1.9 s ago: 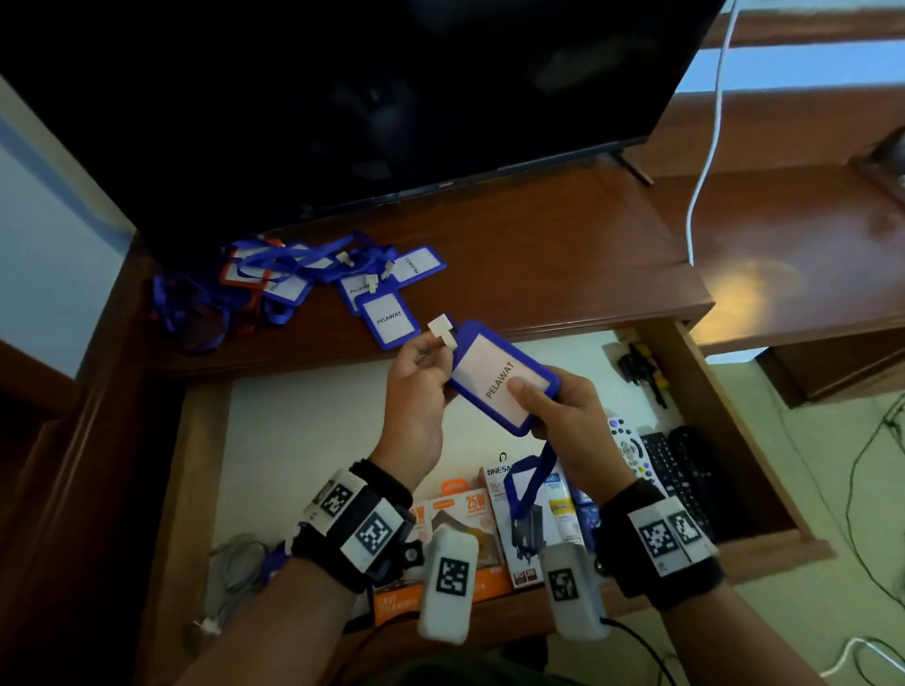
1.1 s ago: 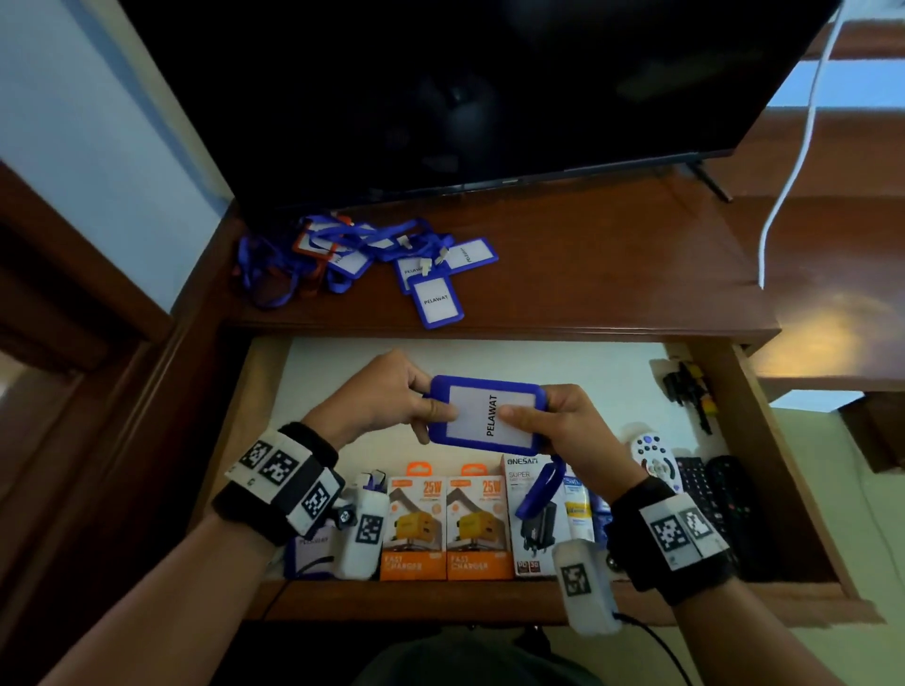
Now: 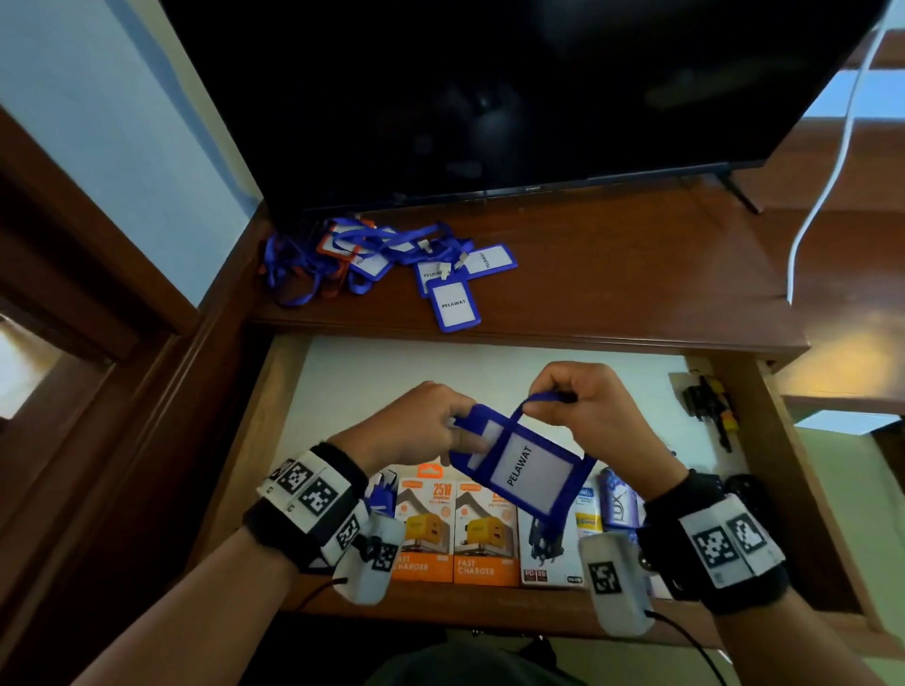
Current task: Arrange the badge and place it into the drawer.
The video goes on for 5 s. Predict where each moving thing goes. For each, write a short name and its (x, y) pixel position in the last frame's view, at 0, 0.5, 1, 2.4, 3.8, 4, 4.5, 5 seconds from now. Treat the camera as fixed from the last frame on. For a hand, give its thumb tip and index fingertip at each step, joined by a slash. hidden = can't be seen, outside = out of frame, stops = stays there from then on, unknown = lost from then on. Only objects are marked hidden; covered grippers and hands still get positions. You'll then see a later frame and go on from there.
blue PELAWAT badge with lanyard: (520, 464) (521, 394) (497, 395) (342, 492) (366, 522) stops
blue PELAWAT badge with lanyard: (452, 304) (452, 304) (452, 304) (452, 304) (479, 326) (473, 337) (554, 352) (672, 333)
left hand: (489, 442)/(491, 437) (492, 395)/(490, 389) (465, 388)/(460, 381) (325, 467)/(312, 471) (361, 429)/(359, 418) (420, 350)/(412, 315) (476, 331)/(470, 330) (438, 266)/(444, 270)
right hand: (524, 403)/(533, 409) (511, 416)/(519, 429) (484, 428)/(497, 461) (458, 376)/(457, 389) (472, 332)/(480, 325) (469, 344)/(473, 332) (551, 364)/(548, 348) (662, 342)/(667, 324)

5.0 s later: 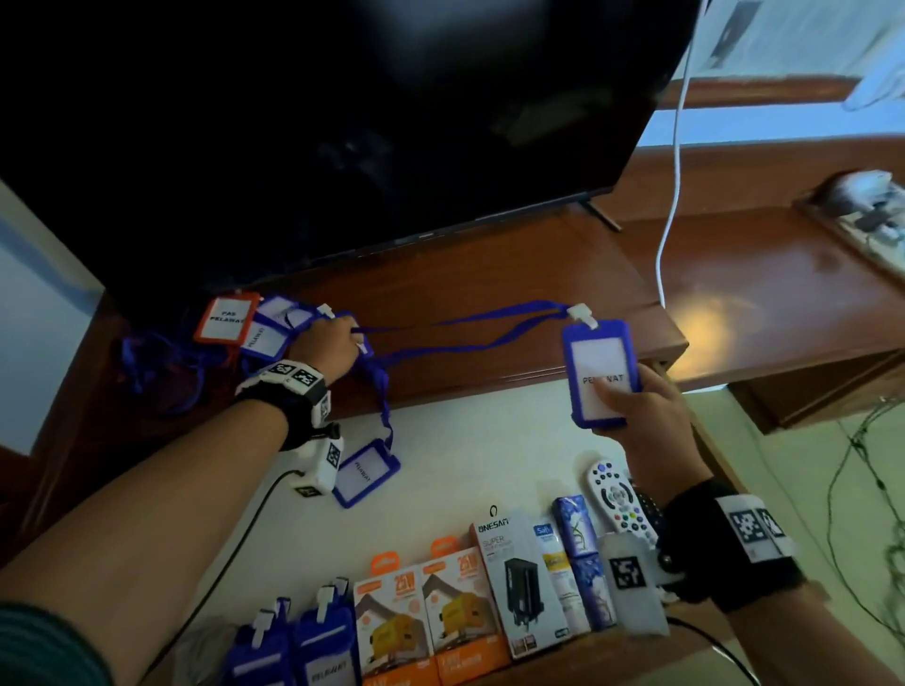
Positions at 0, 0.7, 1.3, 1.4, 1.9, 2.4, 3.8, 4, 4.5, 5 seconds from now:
blue PELAWAT badge with lanyard: (601, 373) (612, 425) (541, 521) (539, 530) (454, 521) (418, 552) (448, 603) (437, 556) (379, 516) (407, 601)
left hand: (348, 335)/(356, 338) (436, 389)/(420, 365) (500, 471)/(502, 456) (499, 478)/(500, 463) (404, 471)/(401, 454) (371, 552)/(362, 531) (393, 594)/(407, 571) (384, 568)/(398, 541) (351, 537)/(355, 529) (348, 608)/(367, 578)
right hand: (595, 383)/(594, 364) (610, 430)/(602, 414) (546, 497)/(548, 507) (549, 474)/(545, 483) (462, 512)/(439, 506) (439, 551)/(431, 554) (424, 531)/(449, 540) (441, 524)/(452, 542) (391, 575)/(414, 612) (386, 545)/(400, 568)

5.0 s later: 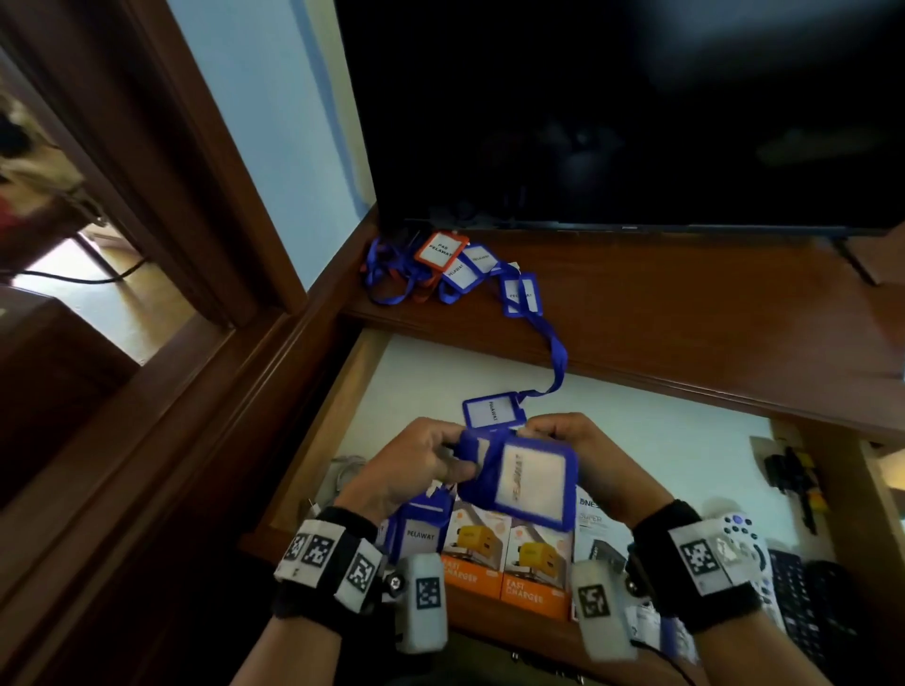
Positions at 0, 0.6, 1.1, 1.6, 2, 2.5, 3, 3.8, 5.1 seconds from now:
blue PELAWAT badge with lanyard: (519, 478) (453, 389) (383, 440) (381, 495) (363, 511) (372, 528) stops
blue PELAWAT badge with lanyard: (493, 412) (493, 412) (493, 412) (505, 406) (490, 444) (485, 427) (538, 456) (583, 412) (561, 429)
left hand: (470, 468)/(492, 453) (429, 420)/(446, 402) (360, 449)/(367, 442) (398, 469)/(391, 464) (378, 474)/(380, 479) (389, 482)/(406, 455) (564, 433)/(560, 420) (594, 377)/(601, 354) (533, 415)/(533, 412)
right hand: (517, 433)/(520, 458) (447, 431)/(437, 445) (501, 419)/(497, 423) (527, 386)/(539, 401) (525, 417)/(515, 419) (532, 381)/(516, 394) (588, 384)/(568, 402) (635, 377)/(592, 373) (592, 413)/(584, 440)

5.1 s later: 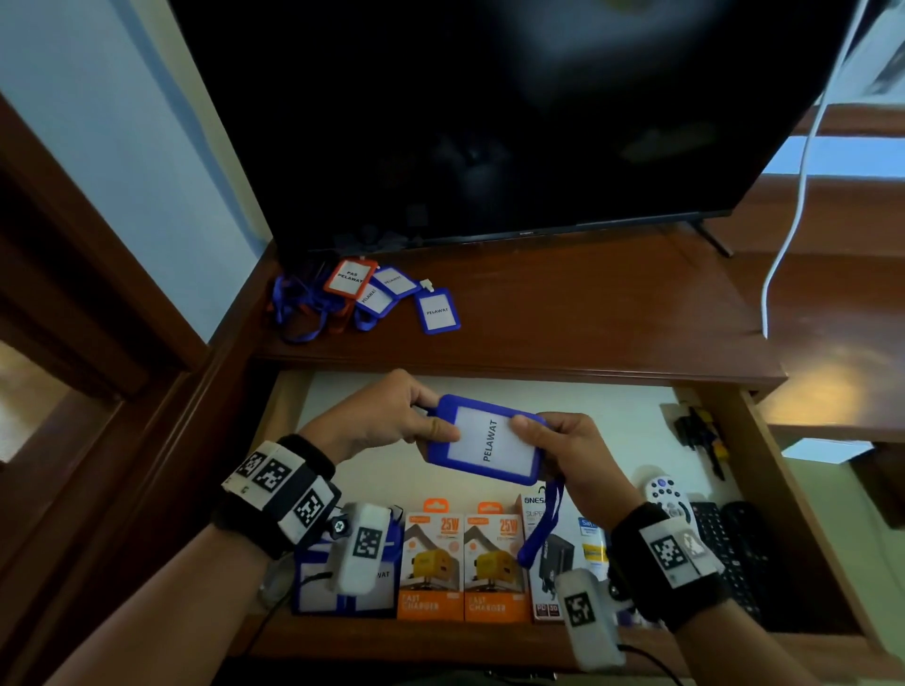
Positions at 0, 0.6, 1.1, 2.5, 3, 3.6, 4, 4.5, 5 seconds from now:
blue PELAWAT badge with lanyard: (488, 440) (477, 404) (498, 450) (463, 400) (430, 518) (361, 554) (365, 562) stops
blue PELAWAT badge with lanyard: (437, 311) (437, 311) (437, 311) (437, 311) (437, 311) (437, 311) (430, 310) (448, 344) (454, 367)
left hand: (458, 432)/(459, 428) (457, 403)/(443, 409) (453, 426)/(471, 409) (420, 400)/(435, 382) (392, 495)/(400, 496) (372, 510)/(359, 508) (378, 525)/(372, 519) (398, 504)/(389, 482) (447, 349)/(447, 355)
right hand: (511, 419)/(511, 445) (479, 423)/(478, 440) (489, 424)/(499, 443) (450, 425)/(453, 453) (466, 466)/(465, 490) (446, 342)/(444, 340) (407, 352)/(424, 317) (455, 383)/(453, 360) (470, 384)/(471, 382)

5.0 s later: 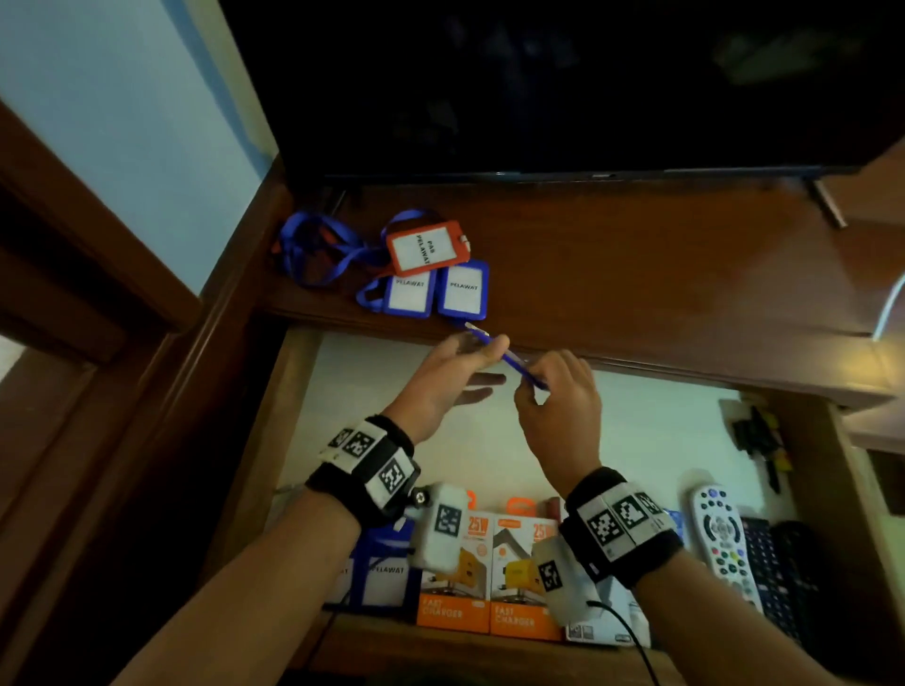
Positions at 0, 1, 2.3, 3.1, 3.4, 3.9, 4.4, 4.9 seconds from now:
blue PELAWAT badge with lanyard: (509, 359) (665, 104) (792, 244) (543, 412) (494, 440) (461, 339) (521, 531) (536, 511)
left hand: (508, 343)/(500, 343) (644, 113)/outside (711, 239)/(750, 66) (502, 407)/(494, 362) (458, 433)/(465, 412) (430, 346)/(426, 335) (483, 471)/(485, 471) (485, 482)/(502, 452)
right hand: (528, 385)/(532, 385) (647, 340)/(653, 312) (879, 325)/(808, 359) (603, 409)/(602, 444) (547, 425)/(539, 452) (520, 462)/(515, 506) (528, 422)/(541, 448) (516, 453)/(505, 468)

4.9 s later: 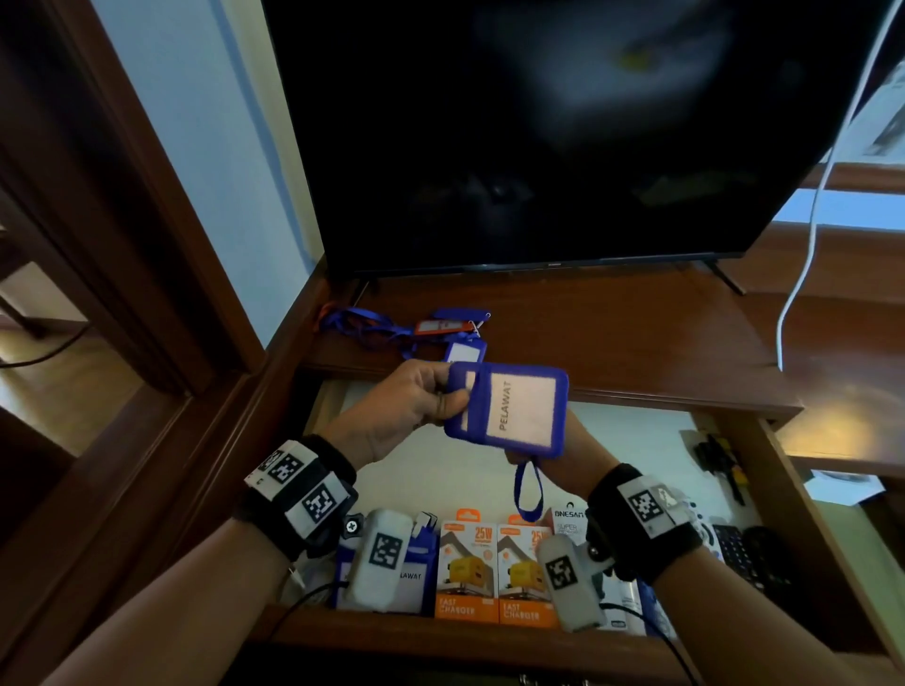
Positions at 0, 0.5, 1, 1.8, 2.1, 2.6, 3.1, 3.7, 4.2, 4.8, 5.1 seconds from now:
blue PELAWAT badge with lanyard: (508, 407) (468, 416) (515, 462) (480, 431) (396, 451) (341, 490) (337, 523) (353, 546) (353, 546) hidden hidden
blue PELAWAT badge with lanyard: (460, 314) (460, 314) (460, 314) (460, 314) (460, 314) (446, 312) (465, 293) (511, 164) (656, 36) (851, 73) (758, 211)
left hand: (478, 403)/(488, 388) (450, 416)/(454, 407) (476, 448)/(491, 439) (433, 443)/(446, 431) (385, 456)/(373, 462) (358, 505)/(353, 501) (358, 531)/(351, 526) (419, 448)/(417, 441) (507, 320)/(490, 273) (624, 299)/(629, 312) (648, 267)/(653, 315)
right hand: (498, 398)/(491, 405) (471, 432)/(477, 457) (501, 416)/(508, 439) (488, 452)/(480, 463) (472, 369)/(474, 374) (445, 322)/(453, 307) (483, 301)/(480, 306) (523, 178)/(513, 179) (640, 94)/(625, 89) (812, 123)/(792, 115) (747, 250)/(745, 231)

